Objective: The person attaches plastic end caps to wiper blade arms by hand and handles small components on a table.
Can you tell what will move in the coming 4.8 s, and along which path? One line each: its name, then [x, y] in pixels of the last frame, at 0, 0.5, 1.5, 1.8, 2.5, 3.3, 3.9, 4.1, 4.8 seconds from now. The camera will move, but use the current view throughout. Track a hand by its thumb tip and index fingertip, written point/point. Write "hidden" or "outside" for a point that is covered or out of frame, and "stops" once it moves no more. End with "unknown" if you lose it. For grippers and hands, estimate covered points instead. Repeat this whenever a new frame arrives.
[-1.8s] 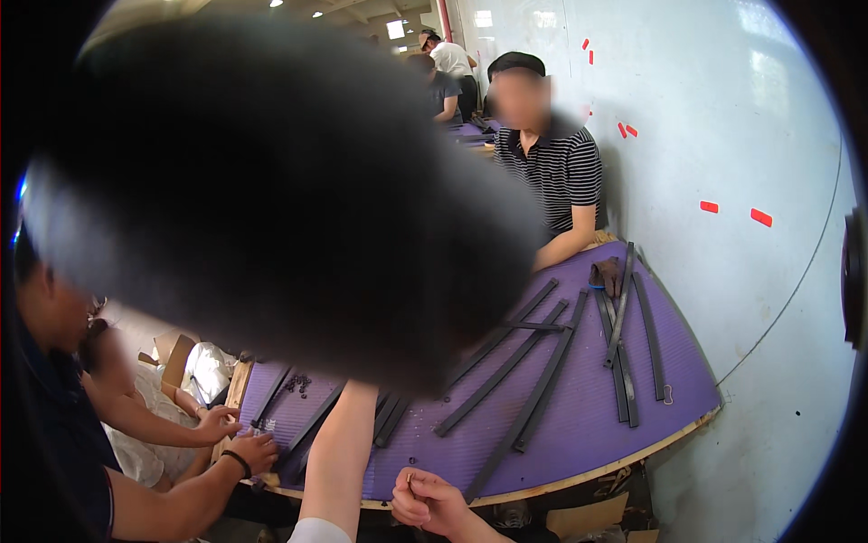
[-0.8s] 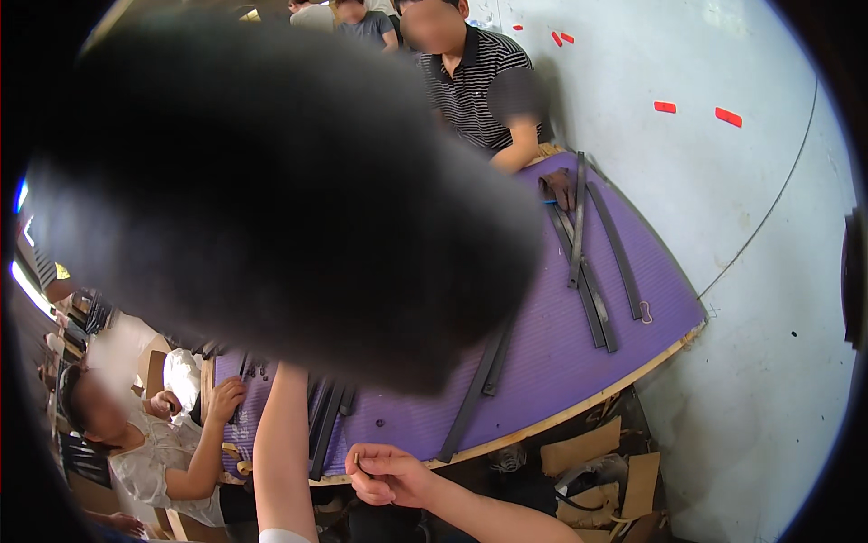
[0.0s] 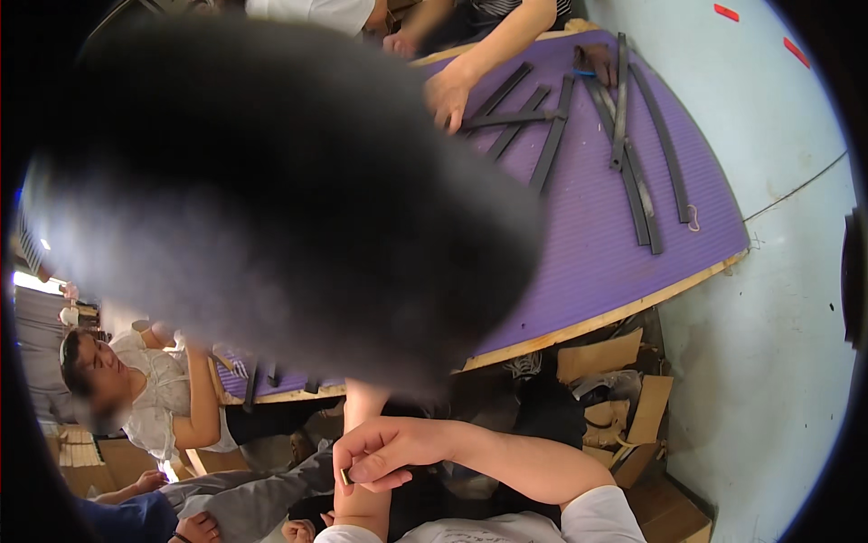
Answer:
small flat black piece: [345, 476] [328, 472] [317, 473] [317, 473] [318, 473] [406, 399] [416, 397] [429, 397] [462, 369]
long black wiper arm: [537, 183] [537, 183] [537, 183] [537, 183] [537, 183] [537, 183] [537, 183] [537, 183] [518, 235]
left hand: [391, 321]/[395, 310] [382, 326]/[375, 305] [452, 362]/[446, 345] [448, 365]/[441, 349] [450, 370]/[449, 355] [384, 408]/[386, 381] [405, 403]/[395, 391] [417, 399]/[407, 387] [436, 363]/[426, 359]
right hand: [351, 476]/[350, 490] [332, 470]/[334, 484] [324, 474]/[322, 489] [323, 475]/[322, 488] [324, 475]/[323, 490] [408, 407]/[417, 399] [414, 407]/[417, 386] [429, 410]/[435, 397] [460, 377]/[481, 379]

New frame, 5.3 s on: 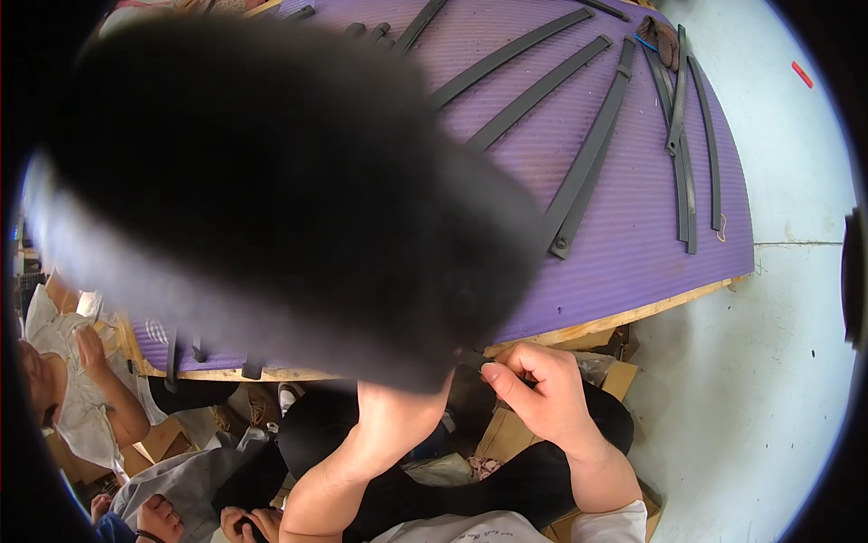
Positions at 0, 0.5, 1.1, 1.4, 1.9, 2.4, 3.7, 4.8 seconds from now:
small flat black piece: [472, 360] [474, 355] [475, 356] [475, 355] [479, 355] [484, 356] [474, 342] hidden
long black wiper arm: [569, 193] [567, 192] [562, 200] [564, 203] [562, 202] [560, 205] [584, 135] [561, 160]
right hand: [487, 372]/[512, 383] [486, 367]/[512, 378] [487, 363]/[505, 384] [486, 361]/[499, 383] [485, 361]/[499, 383] [488, 361]/[495, 378] [473, 356]/[466, 342] [483, 331]/[473, 343]

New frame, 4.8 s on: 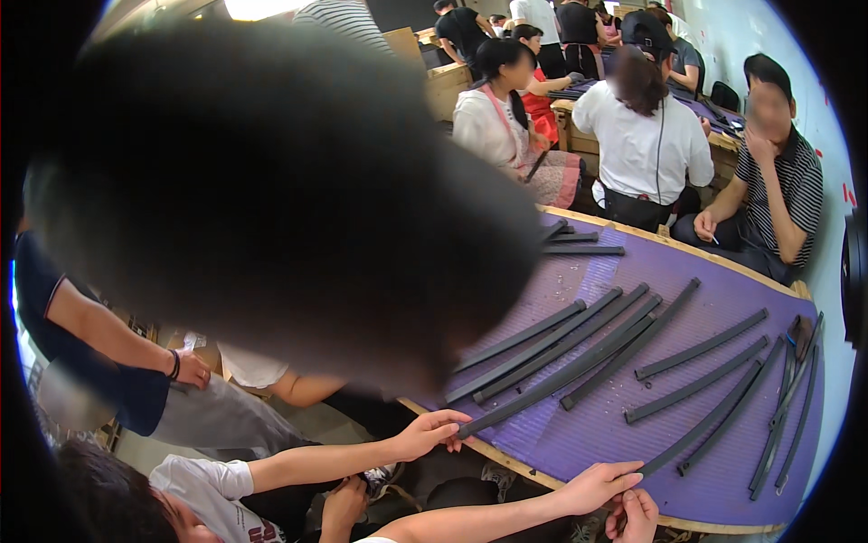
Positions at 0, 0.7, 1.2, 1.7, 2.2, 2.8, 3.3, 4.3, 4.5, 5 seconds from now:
small flat black piece: hidden hidden hidden hidden hidden hidden [651, 475] [675, 462] [680, 461] [703, 451]
long black wiper arm: [707, 421] [729, 386] [738, 384] [708, 410] [685, 433] stops
left hand: [637, 479]/[640, 463] [622, 451]/[620, 454] [616, 477]/[634, 441] [599, 498]/[609, 449] [616, 479]/[606, 469] [617, 480]/[609, 461] [621, 462]/[627, 452] [648, 483]/[655, 475] [656, 482]/[662, 474] [659, 479]/[652, 479]
right hand: [629, 489]/[617, 496] [547, 541]/outside outside outside outside outside [658, 478]/[639, 476] [683, 460]/[675, 432] [687, 455]/[678, 428] [701, 454]/[694, 432]

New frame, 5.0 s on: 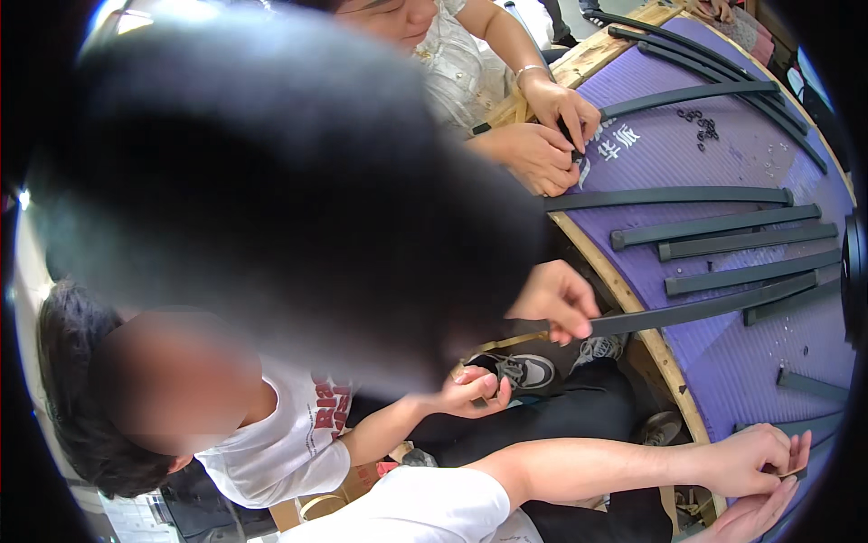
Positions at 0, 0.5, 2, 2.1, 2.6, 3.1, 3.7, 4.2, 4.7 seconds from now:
small flat black piece: [796, 474] [797, 472] hidden outside outside [667, 531] [663, 522] [655, 519] [641, 512]
left hand: [769, 485]/[765, 478] [771, 487]/[768, 475] [755, 450]/[765, 424] [755, 451]/[756, 431] [777, 400]/[772, 388] [782, 186]/[770, 187] [734, 196]/[728, 192] [711, 213]/[703, 206] [690, 192]/[683, 179]
right hand: [795, 478]/[804, 442] [793, 478]/[793, 450] outside outside outside [672, 542]/outside [666, 536]/[641, 533] [654, 534]/[630, 531] [645, 525]/[621, 522]

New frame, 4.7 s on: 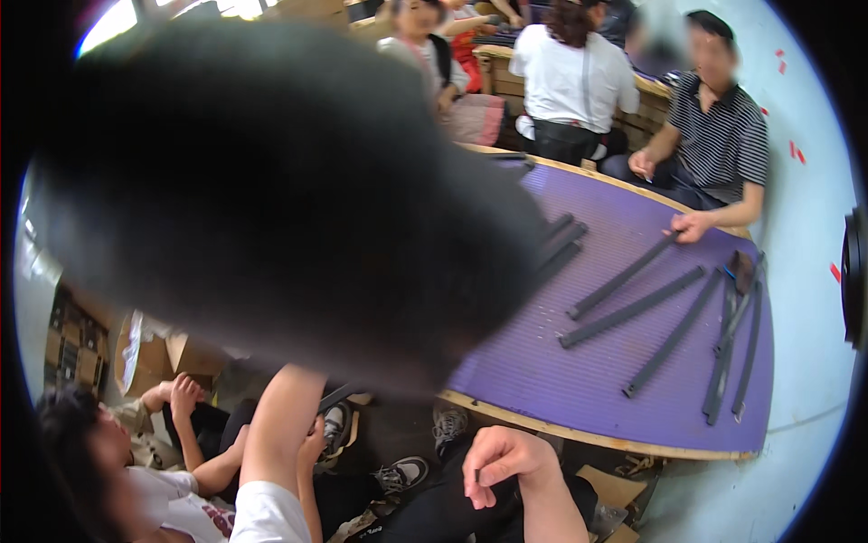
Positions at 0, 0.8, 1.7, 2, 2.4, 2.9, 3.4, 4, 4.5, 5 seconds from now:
small flat black piece: [477, 476] [480, 474] [477, 483] [479, 484] [469, 488] [465, 480] [458, 483] [466, 489] [455, 492] [454, 486]
long black wiper arm: hidden hidden hidden hidden hidden hidden hidden hidden [627, 252] [591, 297]
left hand: [409, 289]/[406, 283] [376, 322]/[372, 303] [392, 350]/[393, 329] [390, 352]/[393, 338] [371, 355]/[380, 342] [436, 318]/[444, 305] [435, 315]/[439, 299] [466, 305]/[467, 319] [565, 321]/[560, 331] [409, 323]/[410, 313]
right hand: [487, 482]/[473, 491] [487, 478]/[475, 487] [483, 487]/[472, 495] [486, 488]/[474, 496] [478, 493]/[468, 501] [474, 485]/[464, 495] [469, 486]/[460, 496] [474, 494]/[463, 505] [463, 496]/[456, 506] [464, 491]/[455, 503]

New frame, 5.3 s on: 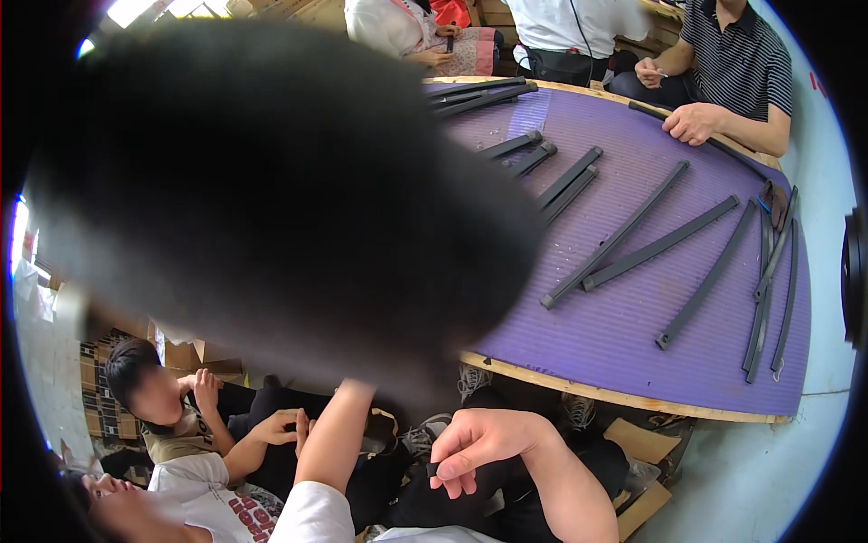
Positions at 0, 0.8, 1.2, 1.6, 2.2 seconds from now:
small flat black piece: [448, 466] [430, 467] [425, 470] [464, 457] [460, 456]
left hand: [402, 306]/[402, 289] [435, 281]/[445, 282] [439, 278]/[451, 283] [534, 305]/[523, 287] [448, 323]/[444, 301]

